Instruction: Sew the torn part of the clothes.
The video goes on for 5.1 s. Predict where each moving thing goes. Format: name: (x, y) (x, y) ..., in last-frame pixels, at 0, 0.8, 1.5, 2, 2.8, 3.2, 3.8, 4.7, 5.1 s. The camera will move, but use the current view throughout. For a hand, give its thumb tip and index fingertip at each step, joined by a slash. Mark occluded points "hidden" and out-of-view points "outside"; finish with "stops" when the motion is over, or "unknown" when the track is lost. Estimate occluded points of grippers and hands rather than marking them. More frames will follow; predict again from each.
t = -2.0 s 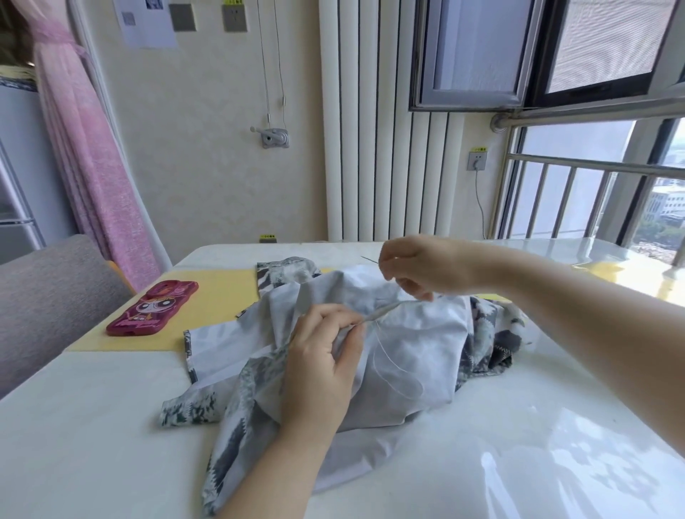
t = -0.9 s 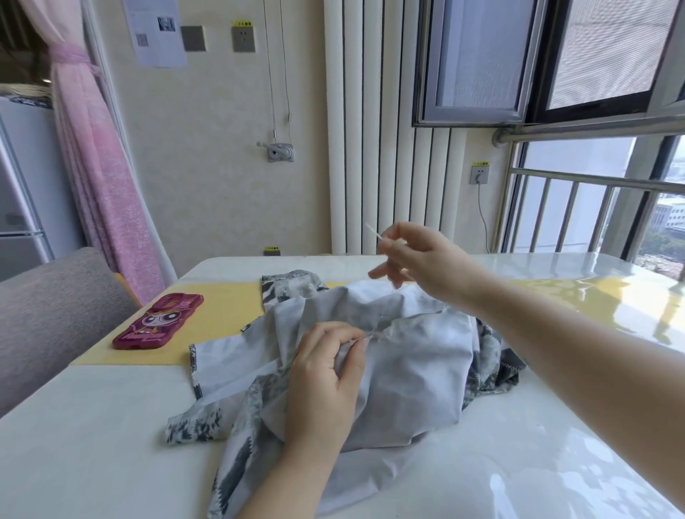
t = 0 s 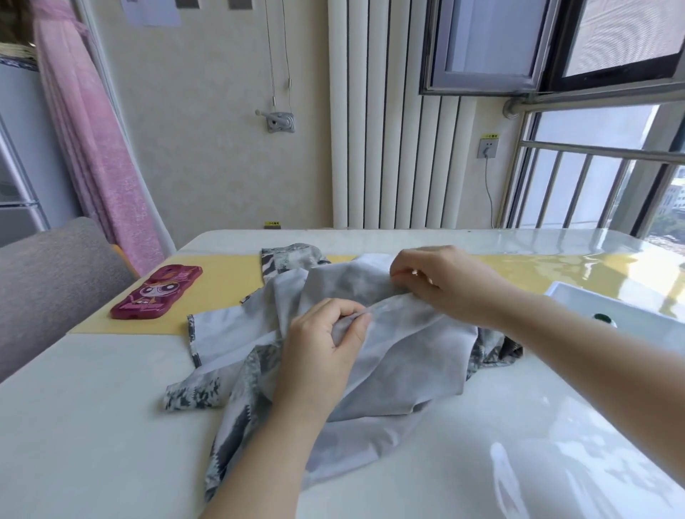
sewing needle with white thread: (392, 276) (385, 295) (375, 308) (368, 307) (374, 334) (364, 318) (380, 334) (386, 365) (380, 354)
left hand: (367, 313)/(367, 318) (369, 314)/(372, 319) (370, 313)/(376, 317) (368, 311)/(373, 315) (363, 310)/(369, 312) (363, 302)/(368, 309) (354, 307)/(359, 310) (348, 305)/(353, 311) (346, 304)/(352, 308)
right hand: (394, 274)/(391, 278) (388, 284)/(374, 297) (378, 295)/(361, 307) (365, 301)/(360, 290) (385, 295)/(372, 294) (361, 298)/(354, 304) (378, 321)/(387, 323) (370, 378)/(391, 381) (376, 359)/(398, 364)

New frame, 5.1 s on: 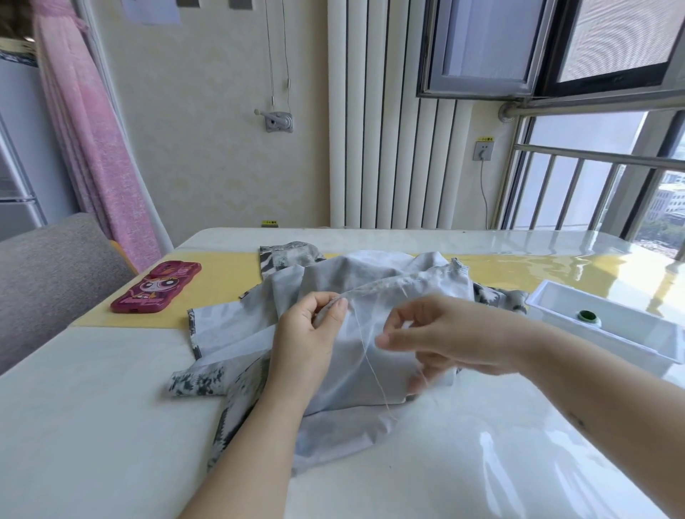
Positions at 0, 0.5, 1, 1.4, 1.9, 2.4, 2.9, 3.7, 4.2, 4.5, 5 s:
sewing needle with white thread: (375, 345) (365, 341) (380, 290) (400, 299) (379, 324) (379, 317) (374, 321) (366, 314) (357, 309) (354, 306) (351, 290)
left hand: (343, 297)/(349, 302) (347, 297)/(351, 300) (349, 301)/(354, 303) (357, 307)/(358, 312) (352, 305)/(352, 308) (352, 306)/(353, 310) (353, 309)/(354, 307) (353, 306)/(353, 307) (350, 302)/(353, 304) (352, 303)/(352, 306) (357, 303)/(356, 308)
right hand: (371, 349)/(392, 354) (353, 321)/(365, 331) (379, 291)/(375, 276) (398, 291)/(404, 298) (383, 308)/(376, 328) (387, 308)/(394, 308) (391, 321)/(384, 322) (375, 324)/(370, 319) (359, 322)/(360, 319) (358, 322)/(357, 318) (346, 288)/(382, 309)

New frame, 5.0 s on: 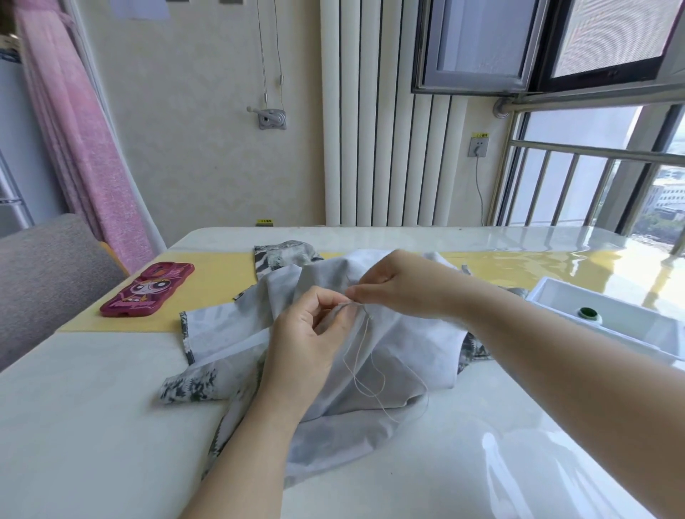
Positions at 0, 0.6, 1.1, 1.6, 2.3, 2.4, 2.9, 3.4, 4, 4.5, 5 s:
sewing needle with white thread: (349, 291) (367, 242) (362, 244) (377, 200) (371, 257) (368, 264) (362, 293) (361, 296) (362, 299) (361, 298) (350, 328)
right hand: (343, 289)/(380, 310) (376, 242)/(385, 254) (377, 237)/(376, 258) (373, 209)/(367, 228) (379, 264)/(377, 268) (376, 264)/(370, 272) (363, 283)/(349, 288) (371, 287)/(352, 300) (375, 293)/(353, 306) (367, 286)/(338, 292) (377, 263)/(358, 261)

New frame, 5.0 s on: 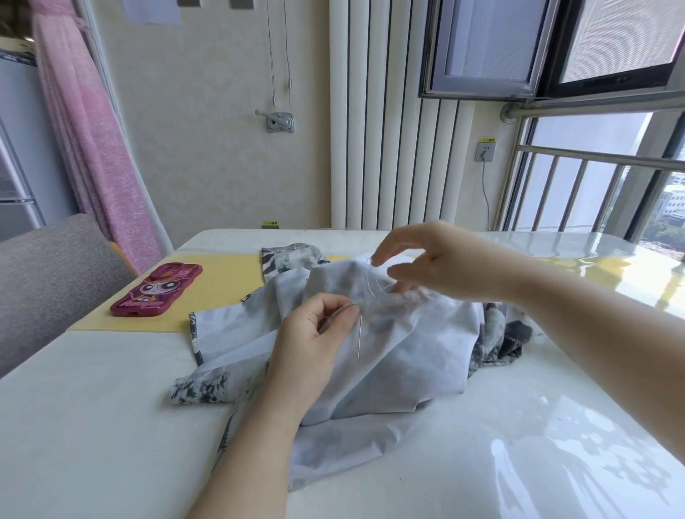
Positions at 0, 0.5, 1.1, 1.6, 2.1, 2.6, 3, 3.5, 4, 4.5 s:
sewing needle with white thread: (360, 332) (363, 338) (421, 323) (370, 289) (367, 349) (377, 290) (365, 351) (397, 266) (403, 271) (360, 324)
left hand: (356, 305)/(358, 307) (352, 305)/(360, 306) (344, 300)/(346, 304) (346, 301)/(350, 301) (341, 301)/(344, 304) (344, 300)/(346, 302) (342, 302)/(346, 303) (348, 303)/(350, 306) (345, 316)/(346, 319) (343, 315)/(344, 316)
right hand: (387, 267)/(369, 265) (358, 304)/(351, 312) (418, 333)/(437, 338) (347, 312)/(369, 324) (348, 390)/(366, 398) (347, 310)/(360, 319) (354, 383)/(365, 391) (382, 291)/(384, 288) (392, 281)/(392, 282) (372, 332)/(363, 355)

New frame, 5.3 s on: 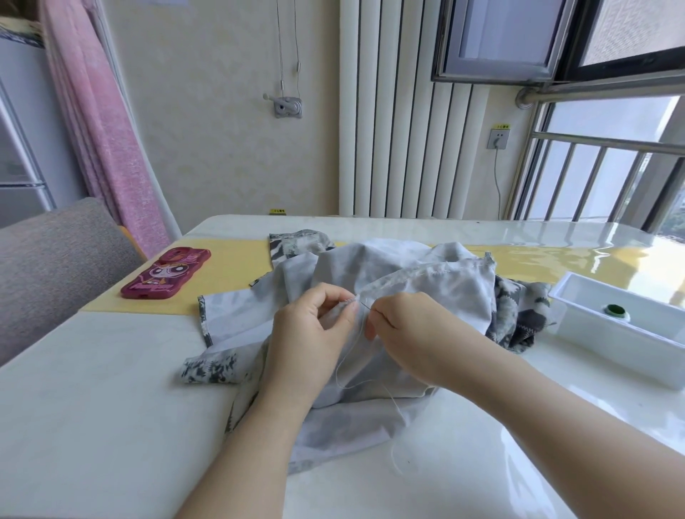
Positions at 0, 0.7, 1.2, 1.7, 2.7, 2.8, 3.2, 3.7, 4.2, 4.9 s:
grey garment with camouflage pattern: (353, 344) (352, 344) (359, 343) (357, 343) (358, 340) (357, 342) (355, 340) (358, 344) (365, 346) (377, 345)
sewing needle with white thread: (365, 305) (356, 296) (344, 270) (376, 195) (396, 191) (398, 176) (364, 209) (378, 252) (394, 248) (400, 249)
left hand: (358, 302)/(360, 307) (348, 294)/(353, 296) (358, 303)/(362, 304) (357, 299)/(362, 300) (352, 297)/(357, 300) (352, 298)/(356, 301) (349, 294)/(352, 297) (352, 311)/(353, 310) (361, 325)/(364, 312) (384, 350)/(367, 349)
right hand: (374, 307)/(376, 331) (361, 311)/(351, 314) (348, 277)/(388, 294) (380, 206)/(380, 218) (393, 197)/(389, 200) (395, 185)/(390, 186) (375, 212)/(373, 226) (393, 258)/(387, 257) (412, 256)/(404, 250) (422, 258)/(413, 255)

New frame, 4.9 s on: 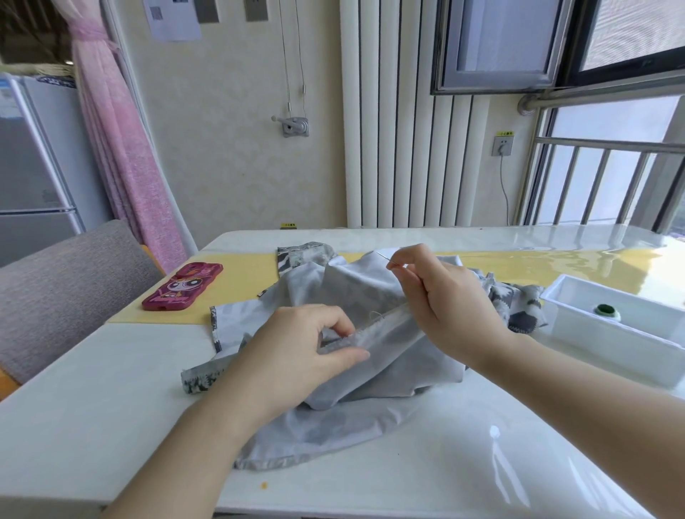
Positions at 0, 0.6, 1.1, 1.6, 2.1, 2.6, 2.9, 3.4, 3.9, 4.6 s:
grey garment with camouflage pattern: (364, 345) (366, 344) (366, 350) (360, 344) (374, 347) (359, 326) (361, 323) (354, 352) stops
sewing needle with white thread: (383, 257) (382, 255) (384, 253) (392, 259) (398, 280) (382, 298) (388, 304) (395, 269) (403, 266) (364, 319)
left hand: (371, 349)/(355, 349) (383, 368)/(380, 365) (378, 334)/(368, 344) (359, 315)/(359, 300) (375, 322)/(374, 331) (378, 349)/(383, 353) (381, 348)/(383, 353) (356, 332)/(356, 341) (356, 337)/(359, 344) (350, 331)/(352, 340)
right hand: (403, 264)/(396, 263) (398, 260)/(391, 259) (402, 259)/(393, 259) (409, 265)/(399, 264) (414, 283)/(405, 285) (392, 297)/(401, 319) (378, 333)/(410, 314) (376, 334)/(403, 307) (386, 295)/(416, 298) (371, 306)/(357, 322)

